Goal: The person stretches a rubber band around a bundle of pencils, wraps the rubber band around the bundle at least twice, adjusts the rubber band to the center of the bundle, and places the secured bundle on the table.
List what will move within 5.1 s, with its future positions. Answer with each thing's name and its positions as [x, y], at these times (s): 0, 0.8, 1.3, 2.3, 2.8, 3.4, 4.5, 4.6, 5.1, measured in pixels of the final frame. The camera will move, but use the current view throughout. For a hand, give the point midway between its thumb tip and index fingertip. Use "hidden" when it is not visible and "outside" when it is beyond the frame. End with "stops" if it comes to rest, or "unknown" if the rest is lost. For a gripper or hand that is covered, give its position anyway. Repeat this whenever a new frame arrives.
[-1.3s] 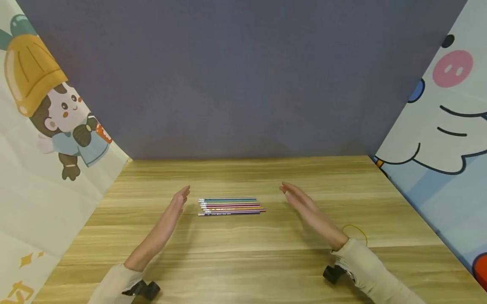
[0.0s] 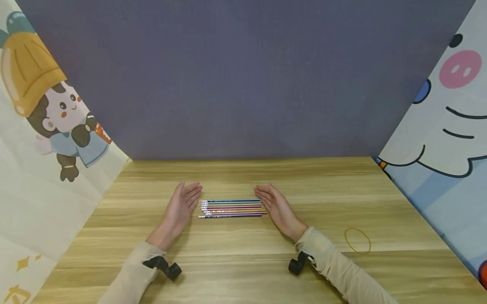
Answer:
bundle of colored pencils: [233, 209] [234, 210] [234, 210] [236, 212] [237, 212] [238, 212] [241, 217] stops
left hand: [191, 183] [202, 189] [203, 189] [220, 199] [225, 215] [226, 214] [232, 218] [233, 218] [236, 220]
right hand: [265, 186] [261, 189] [263, 187] [254, 193] [254, 213] [256, 214] [259, 219] [259, 221] [255, 221]

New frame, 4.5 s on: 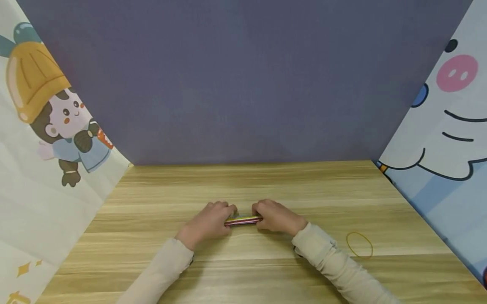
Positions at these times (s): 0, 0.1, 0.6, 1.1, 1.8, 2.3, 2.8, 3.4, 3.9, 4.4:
bundle of colored pencils: [241, 221] [243, 221] [242, 220] [239, 218] [249, 228] [251, 231] [252, 239] [246, 233] [248, 235] [252, 241]
left hand: [233, 222] [233, 222] [236, 224] [252, 233] [270, 237] [273, 240] [277, 243] [273, 235] [273, 235] [277, 243]
right hand: [259, 223] [260, 225] [255, 224] [254, 199] [249, 193] [249, 196] [245, 198] [275, 199] [339, 226] unknown

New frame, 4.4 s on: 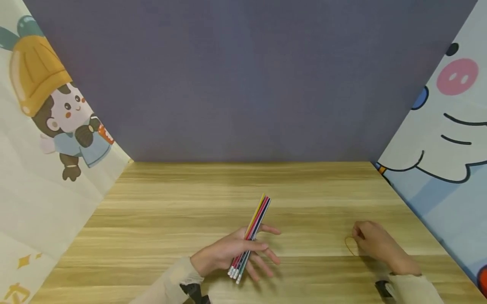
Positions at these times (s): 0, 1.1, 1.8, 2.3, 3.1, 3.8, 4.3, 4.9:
bundle of colored pencils: [250, 238] [251, 239] [251, 239] [255, 242] [252, 243] [246, 225] [250, 236] [246, 234]
yellow rubber band: hidden [341, 222] [315, 230] [281, 214] [276, 219] [273, 200] [279, 217] [275, 223]
left hand: [275, 241] [276, 244] [274, 248] [276, 259] [273, 258] [265, 236] [267, 244] [246, 237]

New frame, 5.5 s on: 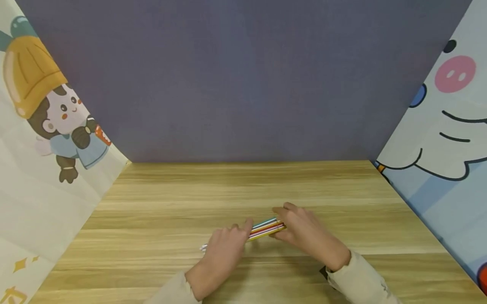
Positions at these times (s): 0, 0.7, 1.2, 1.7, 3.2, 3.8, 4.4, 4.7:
bundle of colored pencils: [245, 235] [246, 235] [235, 230] [235, 225] [238, 217] [239, 227] [233, 237] [228, 226]
yellow rubber band: [275, 224] [278, 225] [266, 218] [264, 212] [269, 209] [273, 224] [264, 217] [259, 213]
left hand: [244, 235] [244, 237] [237, 232] [238, 225] [235, 217] [239, 224] [234, 232] [228, 227]
right hand: [275, 229] [279, 233] [267, 233] [262, 235] [270, 220] [270, 234] [268, 236] [265, 224]

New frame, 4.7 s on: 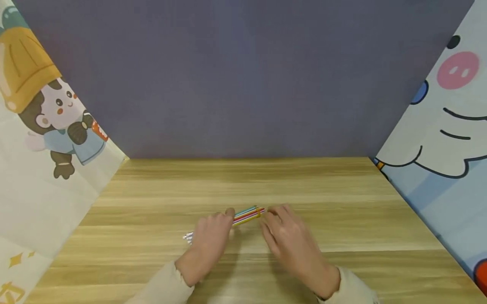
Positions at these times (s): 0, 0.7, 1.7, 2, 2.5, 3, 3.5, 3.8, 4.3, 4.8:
bundle of colored pencils: [227, 223] [252, 203] [237, 223] [236, 224] [239, 226] [238, 226] [240, 226] [238, 223] [236, 223] [239, 230]
yellow rubber band: [257, 211] [286, 197] [273, 220] [272, 222] [274, 223] [272, 223] [274, 223] [272, 218] [272, 217] [268, 226]
left hand: [226, 224] [238, 214] [239, 225] [240, 223] [245, 228] [243, 226] [244, 226] [241, 220] [239, 223] [244, 227]
right hand: [263, 222] [279, 202] [276, 212] [278, 216] [284, 221] [282, 219] [283, 222] [279, 213] [263, 224] [258, 231]

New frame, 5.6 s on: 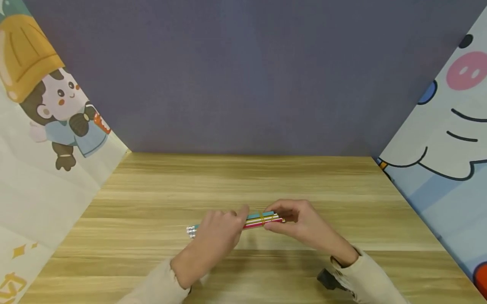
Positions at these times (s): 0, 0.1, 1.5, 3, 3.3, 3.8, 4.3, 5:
bundle of colored pencils: [236, 224] [236, 224] [240, 236] [238, 228] [241, 234] [238, 236] [238, 240] [254, 211]
yellow rubber band: [263, 219] [263, 219] hidden [268, 223] [271, 233] [266, 243] [267, 247] [282, 207]
left hand: [243, 221] [243, 221] [245, 225] [244, 228] [245, 234] [239, 239] [236, 240] [239, 222]
right hand: [268, 222] [268, 220] [281, 230] [274, 228] [276, 236] [285, 241] [279, 238] [282, 211]

